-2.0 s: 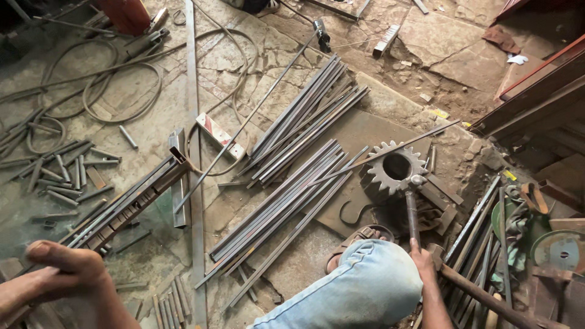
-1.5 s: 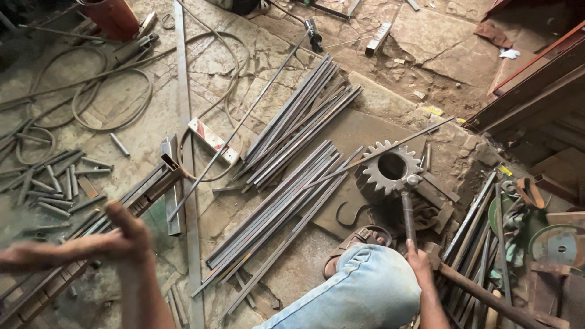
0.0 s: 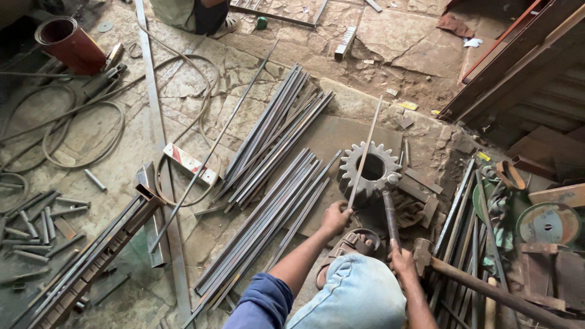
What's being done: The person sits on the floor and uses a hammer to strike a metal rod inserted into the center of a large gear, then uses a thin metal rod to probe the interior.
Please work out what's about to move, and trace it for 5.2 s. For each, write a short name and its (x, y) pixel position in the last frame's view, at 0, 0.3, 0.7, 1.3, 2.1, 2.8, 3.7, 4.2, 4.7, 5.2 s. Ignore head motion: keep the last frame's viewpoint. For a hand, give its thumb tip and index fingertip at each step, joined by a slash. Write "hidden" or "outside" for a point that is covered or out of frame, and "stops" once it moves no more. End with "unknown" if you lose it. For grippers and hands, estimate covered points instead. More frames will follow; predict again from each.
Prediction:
thin rusty square steel rod: (366, 154) (366, 152) (366, 155) (367, 153) (367, 153) (367, 153) (367, 154) (368, 155) (363, 167) (389, 152)
left hand: (352, 210)/(350, 206) (342, 218)/(348, 208) (341, 226)/(337, 226) (331, 221)/(332, 206) (333, 218)/(326, 219) (332, 218)/(327, 215) (332, 218)/(327, 216) (329, 217)/(329, 209) (337, 220)/(338, 223) (386, 169)/(400, 180)
right hand: (391, 236)/(388, 256) (392, 236)/(389, 257) (392, 237)/(390, 257) (392, 239)/(389, 259) (392, 238)/(390, 258) (392, 239)/(390, 259) (392, 239)/(390, 260) (392, 240)/(390, 261) (393, 242)/(390, 261) (392, 251)/(389, 270)

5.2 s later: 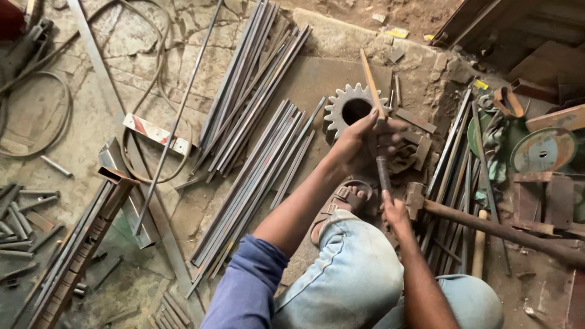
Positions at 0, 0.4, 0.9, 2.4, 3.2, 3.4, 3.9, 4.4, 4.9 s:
small metal-handled hammer: (383, 170) (383, 176) (382, 171) (387, 125) (455, 160) (441, 171) (409, 215) stops
thin rusty square steel rod: (373, 90) (374, 85) (347, 111) (323, 158) (315, 52) (330, 75) (327, 75) (333, 83) (333, 83)
left hand: (371, 110)/(387, 120) (376, 105)/(389, 119) (346, 130)/(351, 140) (284, 214)/(283, 232) (318, 59)/(332, 73) (332, 51)/(344, 65) (330, 25)/(345, 61) (338, 25)/(352, 66) (338, 30)/(353, 67)
right hand: (385, 192)/(383, 209) (384, 194)/(382, 212) (387, 195)/(384, 212) (384, 147)/(390, 156) (438, 199)/(418, 197) (430, 191)/(416, 195) (412, 197)/(408, 208) (406, 198)/(406, 210) (405, 201)/(404, 211)

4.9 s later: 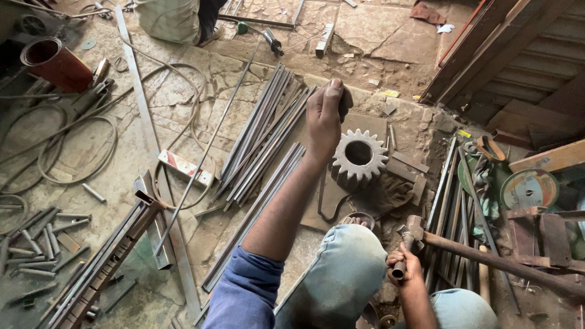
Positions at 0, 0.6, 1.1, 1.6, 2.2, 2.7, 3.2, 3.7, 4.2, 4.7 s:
small metal-handled hammer: (403, 251) (405, 252) (403, 251) (409, 259) (405, 249) (400, 251) (396, 236) (408, 109) (367, 152) (387, 215)
thin rusty square steel rod: (329, 119) (334, 123) (324, 106) (360, 134) (373, 136) (372, 133) (352, 146) (319, 189) (309, 194) (274, 125)
left hand: (333, 82)/(345, 109) (340, 112)/(347, 120) (333, 105)/(335, 114) (370, 145)/(369, 133) (374, 156)/(389, 154) (370, 147)/(383, 157) (337, 191)/(340, 200) (278, 250)/(276, 263) (273, 257)/(269, 268) (249, 183)/(239, 170)
right hand: (401, 237)/(400, 247) (400, 236)/(401, 247) (399, 236)/(400, 248) (403, 246)/(403, 256) (399, 252)/(398, 260) (396, 257)/(395, 263) (386, 259)/(384, 267) (412, 155)/(407, 147) (370, 180)/(374, 182) (390, 232)/(385, 239)

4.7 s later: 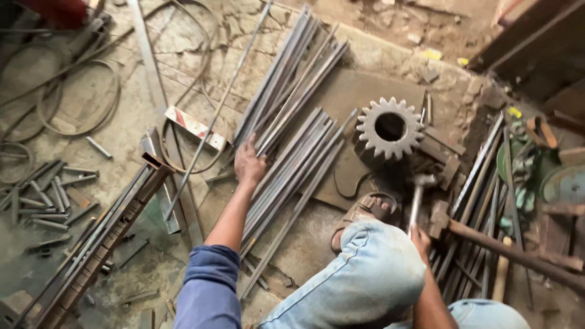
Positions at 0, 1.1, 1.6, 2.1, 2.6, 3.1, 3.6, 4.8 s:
small metal-handled hammer: (417, 206) hidden hidden (451, 316) (451, 316) (451, 316) (421, 222) (418, 234)
thin rusty square steel rod: (297, 90) (308, 127) stops
thin gray square steel rod: (294, 218) (294, 218) (294, 218) (294, 218) (294, 218) (294, 218) (294, 218) (306, 205)
right hand: (413, 218)/(406, 224) (465, 211)/(485, 202) (494, 233)/(516, 222) (543, 296)/(567, 285) outside outside (402, 241)/(417, 243) (407, 234)/(406, 238)

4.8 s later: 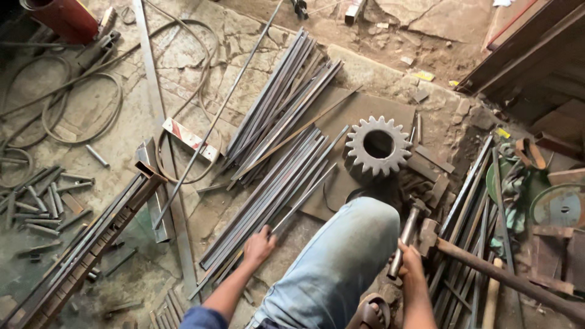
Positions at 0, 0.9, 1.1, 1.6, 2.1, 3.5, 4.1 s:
small metal-handled hammer: (408, 233) (411, 231) (410, 230) (407, 230) (407, 232) (462, 153) (510, 106)
thin gray square steel rod: (297, 206) (388, 120) (415, 116) (425, 106) (426, 109) (367, 146) (340, 174)
left hand: (274, 236)/(269, 232) (373, 166)/(375, 168) (405, 146)/(420, 152) (424, 130)/(435, 139) (428, 122)/(444, 144) (317, 207)/(314, 218) (283, 235)/(277, 235)
right hand: (398, 233)/(397, 238) (398, 236)/(397, 237) (396, 237)/(397, 239) (392, 238)/(391, 239) (393, 241)/(391, 241) (434, 185)/(426, 176) (483, 136)/(477, 121)

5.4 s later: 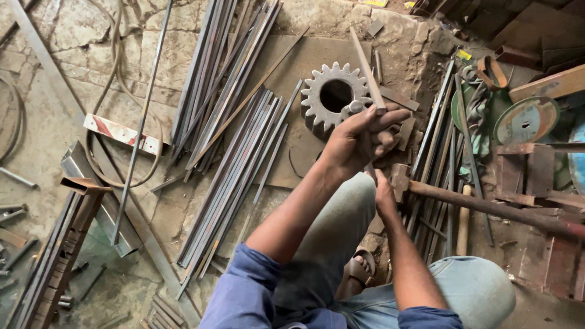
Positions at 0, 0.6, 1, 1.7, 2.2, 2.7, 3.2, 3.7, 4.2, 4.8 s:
small metal-handled hammer: (364, 146) (362, 143) (366, 155) (381, 91) (405, 53) (375, 121) (376, 140) (373, 142) (377, 137) (379, 142)
thin gray square steel rod: (367, 71) (370, 66) (360, 68) (313, 112) (292, 143) (290, 152) (236, 92) (229, 81) stops
left hand: (371, 109)/(395, 107) (374, 96)/(390, 107) (360, 92)/(380, 102) (276, 188)/(274, 186) (253, 222)/(248, 223) (254, 227)/(247, 228) (220, 162)/(210, 154) (227, 177)/(214, 175) (219, 178)/(212, 176) (224, 175)/(219, 179)
right hand: (366, 174)/(367, 175) (364, 175)/(364, 173) (367, 170)/(362, 175) (379, 134)/(378, 131) (399, 100)/(394, 97) (373, 146)/(373, 152) (382, 169)/(383, 173) (378, 170)/(378, 179) (382, 169)/(379, 174) (384, 169)/(379, 173)

